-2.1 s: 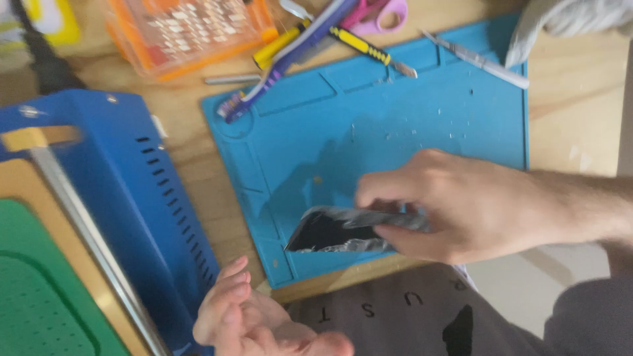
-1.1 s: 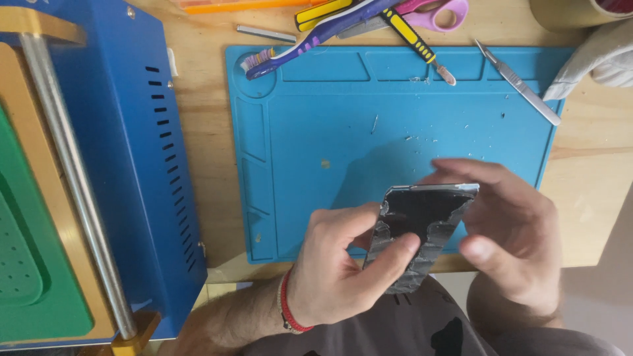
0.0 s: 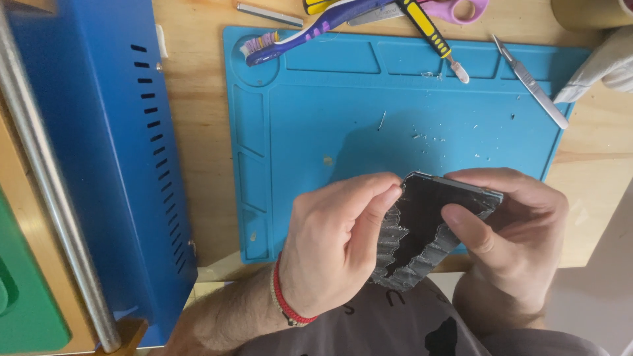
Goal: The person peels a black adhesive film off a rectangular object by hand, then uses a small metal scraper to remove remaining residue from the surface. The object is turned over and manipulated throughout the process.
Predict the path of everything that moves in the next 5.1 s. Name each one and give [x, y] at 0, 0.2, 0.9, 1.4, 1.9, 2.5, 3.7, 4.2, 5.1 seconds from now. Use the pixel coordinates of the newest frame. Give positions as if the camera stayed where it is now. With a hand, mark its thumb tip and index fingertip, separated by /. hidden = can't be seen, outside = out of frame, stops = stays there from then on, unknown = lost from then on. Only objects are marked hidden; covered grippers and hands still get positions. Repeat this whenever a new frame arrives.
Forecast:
black rectangular phone screen panel with patchy film: [430, 229] [431, 230] [428, 229] [424, 229] [424, 225] [418, 228] [421, 229] [428, 224] [370, 254]
left hand: [390, 191]/[397, 187] [427, 214]/[397, 191] [414, 189]/[397, 193] [329, 186]/[372, 107] [394, 181]/[400, 189] [383, 175]/[388, 185] [371, 191]/[395, 187] [384, 200]/[403, 182] [341, 217]/[349, 229]
right hand: [445, 210]/[457, 180] [442, 212]/[451, 185] [442, 211]/[454, 183] [459, 208]/[470, 178] [450, 206]/[460, 175] [439, 208]/[453, 179] [446, 216]/[456, 187] [449, 205]/[459, 177] [402, 209]/[413, 183]

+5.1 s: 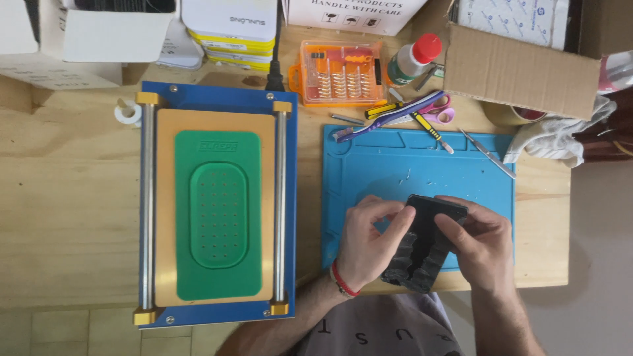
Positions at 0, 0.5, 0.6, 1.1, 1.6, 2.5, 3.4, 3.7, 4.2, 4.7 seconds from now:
black rectangular phone screen panel with patchy film: [422, 243] [413, 243] [412, 243] [442, 224] [461, 208] [459, 222] stops
left hand: [411, 209]/[411, 222] [401, 208]/[392, 232] [398, 207]/[397, 221] [428, 216]/[427, 216] [453, 198]/[433, 216] [460, 204]/[461, 202] [441, 211]/[435, 204] [436, 215]/[428, 210] [444, 215]/[437, 211] [438, 214]/[430, 208]
right hand: [435, 219]/[438, 203] [434, 216]/[431, 206] [428, 215]/[426, 211] [460, 194]/[445, 194] [495, 185]/[498, 175] [451, 213]/[453, 195] [447, 203]/[448, 201] [461, 202]/[448, 197] [458, 206]/[455, 201] [456, 208]/[448, 200]

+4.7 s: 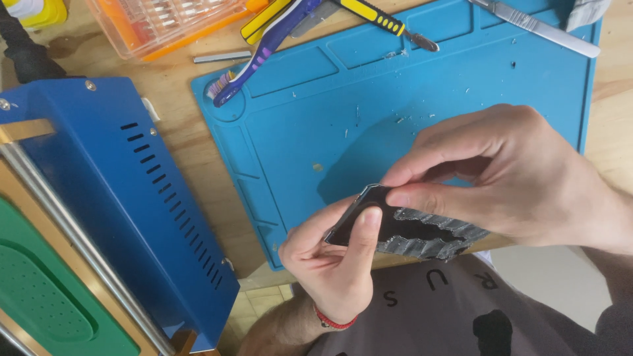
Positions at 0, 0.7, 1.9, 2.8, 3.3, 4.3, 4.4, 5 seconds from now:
black rectangular phone screen panel with patchy film: [408, 223] [403, 219] [420, 254] [415, 233] [399, 228] [401, 236] [393, 239] [377, 188]
left hand: [373, 210]/[365, 197] [363, 218]/[356, 207] [361, 244]/[349, 238] [363, 231]/[350, 226] [359, 234]/[345, 230] [353, 243]/[341, 233] [338, 230]/[332, 198] [298, 112]/[415, 115]
right hand: [396, 204]/[381, 191] [406, 210]/[399, 195] [363, 237]/[379, 255] [379, 220]/[367, 224] [380, 212]/[356, 213] [391, 248]/[421, 243] [377, 236]/[419, 246] [399, 160]/[401, 169]

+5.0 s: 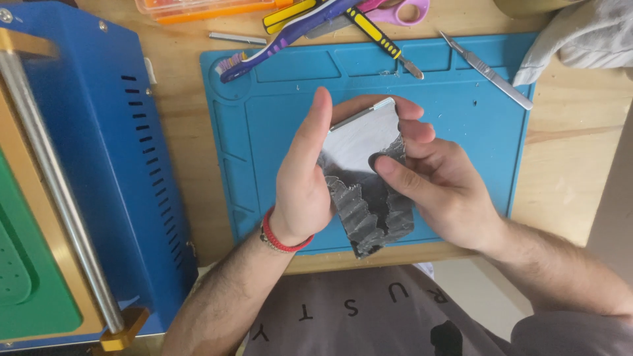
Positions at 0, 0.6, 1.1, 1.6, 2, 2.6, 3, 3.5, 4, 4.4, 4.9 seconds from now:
black rectangular phone screen panel with patchy film: [368, 180] [364, 200] [362, 210] [353, 206] [348, 210] [382, 177] [377, 177] [386, 190] [392, 197] [392, 187] [386, 187]
left hand: [322, 94]/[415, 116] [329, 95]/[410, 143] [330, 103]/[408, 162] [344, 121]/[407, 170] [340, 111]/[403, 149] [346, 165]/[356, 123] [329, 161]/[326, 126] [330, 179]/[334, 138] [305, 145]/[392, 74] [396, 151]/[386, 166] [384, 149]/[377, 162]
right hand: [383, 164]/[384, 172] [387, 173]/[418, 196] [405, 184]/[425, 209] [403, 168]/[374, 190] [387, 189]/[381, 208] [414, 154]/[412, 118] [421, 160]/[449, 166] [399, 183]/[437, 178] [399, 182]/[400, 195] [393, 174]/[419, 197] [391, 179]/[378, 178]

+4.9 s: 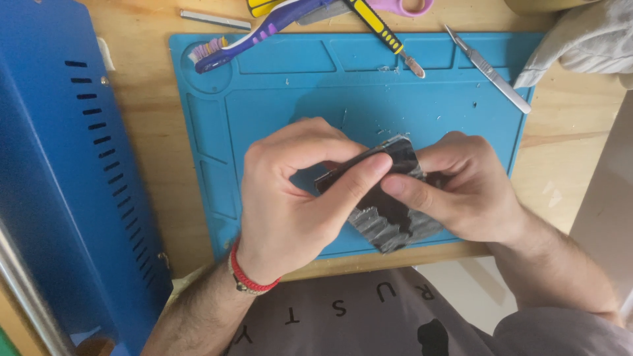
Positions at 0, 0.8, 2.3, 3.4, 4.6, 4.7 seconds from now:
black rectangular phone screen panel with patchy film: [384, 196] [378, 206] [383, 201] [411, 222] [360, 216] [360, 222]
left hand: [386, 157]/[377, 170] [386, 165]/[370, 180] [383, 166]/[369, 178] [395, 212]/[397, 210] [358, 178]/[360, 186] [354, 177]/[353, 185]
right hand: [388, 186]/[372, 183] [399, 207]/[370, 196] [433, 194]/[383, 182] [423, 229]/[398, 214] [372, 196]/[365, 209] [374, 205]/[356, 201]

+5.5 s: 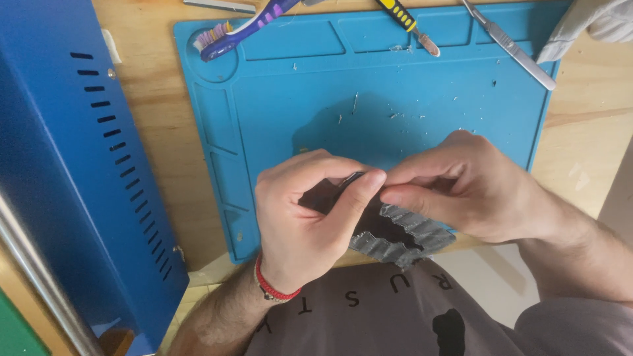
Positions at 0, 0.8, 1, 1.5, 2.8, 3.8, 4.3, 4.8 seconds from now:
black rectangular phone screen panel with patchy film: [381, 219] [367, 210] [366, 213] [370, 215] [368, 207] [385, 220] [375, 195] [346, 193]
left hand: [378, 170]/[373, 188] [371, 165]/[369, 179] [377, 172]/[373, 183] [369, 164]/[364, 179] [371, 163]/[368, 178] [383, 164]/[380, 182] [326, 145]/[322, 160] [248, 216]/[355, 105]
right hand: [389, 200]/[369, 194] [393, 212]/[364, 187] [383, 219]/[375, 202] [380, 199]/[364, 187] [374, 200]/[375, 213] [394, 212]/[378, 212] [405, 200]/[394, 208] [392, 199]/[396, 197]

